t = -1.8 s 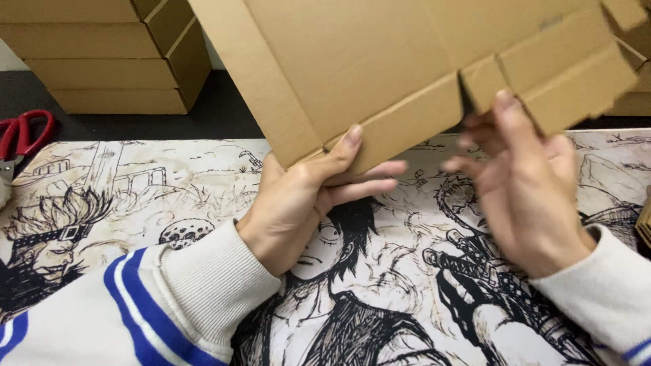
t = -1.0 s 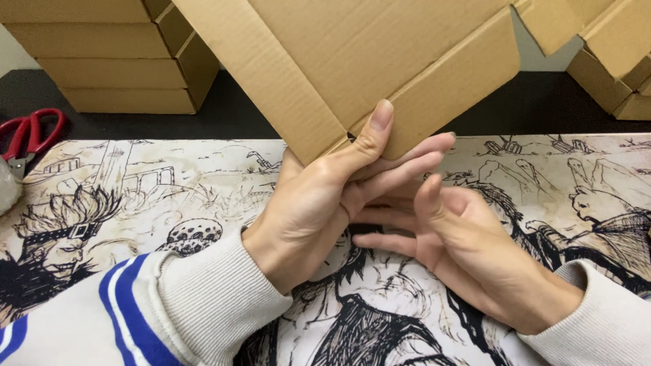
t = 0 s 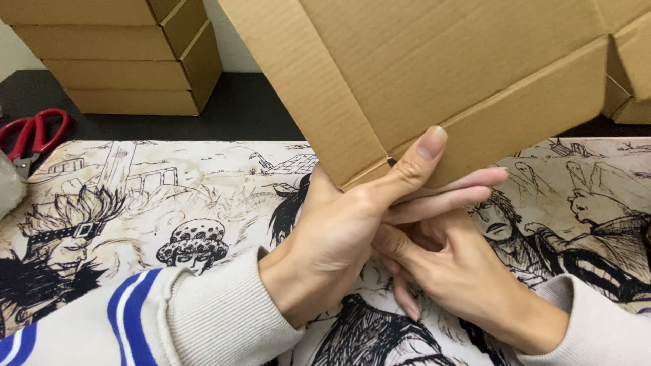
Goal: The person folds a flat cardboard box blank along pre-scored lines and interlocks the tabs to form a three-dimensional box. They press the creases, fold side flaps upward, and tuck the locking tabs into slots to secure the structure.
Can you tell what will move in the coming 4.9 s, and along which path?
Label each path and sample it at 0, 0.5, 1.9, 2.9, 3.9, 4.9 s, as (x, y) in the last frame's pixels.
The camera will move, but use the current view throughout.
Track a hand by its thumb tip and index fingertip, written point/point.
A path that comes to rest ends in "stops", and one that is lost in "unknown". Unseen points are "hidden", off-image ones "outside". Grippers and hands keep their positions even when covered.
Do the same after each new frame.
flat brown cardboard box blank: (458, 56) (427, 44) (384, 77) (389, 70) (417, 54) (386, 68)
left hand: (444, 136)/(444, 175) (403, 117)/(389, 121) (430, 202)/(431, 221) (400, 165)/(394, 162) (364, 157)/(348, 149) (405, 177)/(387, 143)
right hand: (369, 228)/(385, 262) (408, 198)/(403, 181) (446, 150)/(465, 161) (447, 159)/(448, 141) (505, 127)/(500, 110) (520, 111)/(500, 109)

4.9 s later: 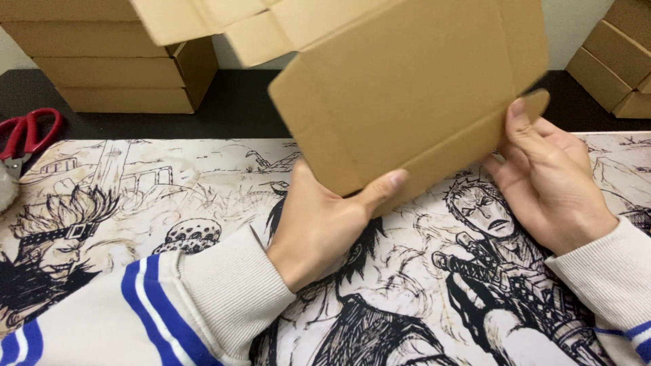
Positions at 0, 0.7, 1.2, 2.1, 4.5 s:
flat brown cardboard box blank: (381, 61) (404, 73) (344, 57) (327, 73) (452, 55)
left hand: (401, 171)/(383, 137) (420, 194)/(415, 154) (413, 180)/(374, 140) (385, 161)/(385, 147) (335, 152)/(343, 138)
right hand: (517, 104)/(496, 102) (492, 120)/(474, 109) (474, 139)/(492, 161) (490, 124)/(477, 104) (542, 117)/(557, 101)

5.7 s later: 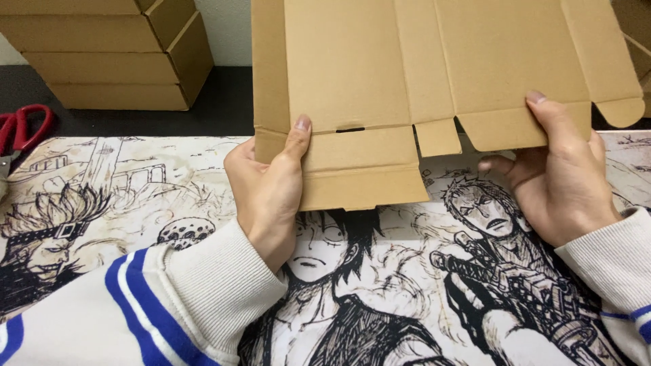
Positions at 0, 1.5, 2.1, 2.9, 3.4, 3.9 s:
flat brown cardboard box blank: (427, 66) (452, 67) (448, 77) (404, 70) (372, 74) (372, 70)
left hand: (308, 119)/(308, 121) (356, 139)/(347, 131) (372, 152)/(361, 133) (387, 151)/(368, 123) (392, 166)/(382, 150) (398, 172)/(380, 151)
right hand: (525, 98)/(522, 105) (486, 118)/(491, 128) (467, 133)/(479, 133) (460, 144)/(452, 143) (476, 123)/(455, 121) (456, 142)/(445, 127)

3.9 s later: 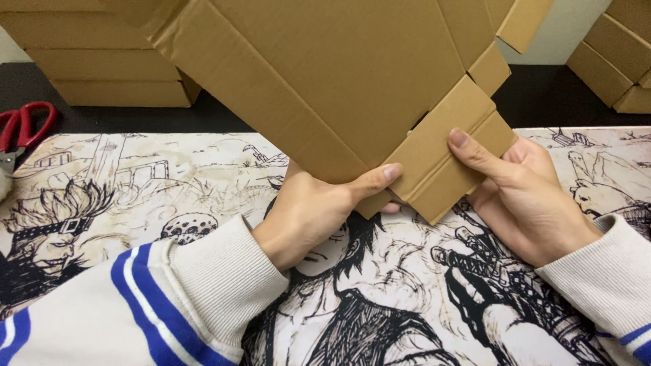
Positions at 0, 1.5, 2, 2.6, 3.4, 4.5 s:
flat brown cardboard box blank: (371, 66) (418, 78) (428, 81) (393, 87) (371, 29) outside
left hand: (398, 169)/(379, 148) (370, 132)/(381, 132) (379, 131)/(350, 183) (406, 178)/(400, 164) (385, 159)/(314, 206) (356, 133)/(361, 131)
right hand: (457, 139)/(446, 124) (481, 119)/(493, 139) (471, 136)/(506, 123) (485, 121)/(477, 108) (484, 138)/(482, 117) (476, 143)/(487, 97)

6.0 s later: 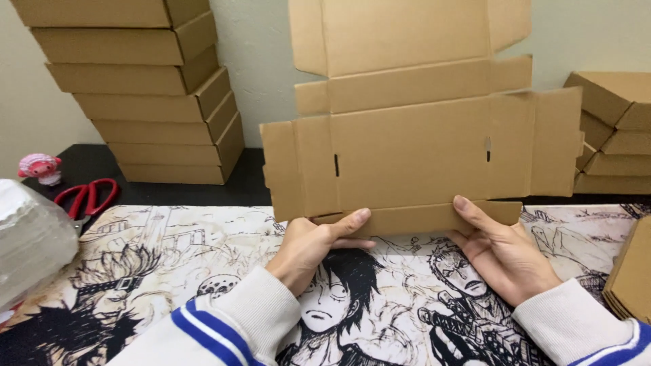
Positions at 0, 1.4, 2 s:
flat brown cardboard box blank: (412, 112) (414, 134) (414, 108)
left hand: (370, 216)/(367, 218) (353, 198)/(350, 240) (329, 160)/(326, 166)
right hand: (460, 204)/(467, 191) (501, 186)/(500, 168) (462, 219)/(457, 208)

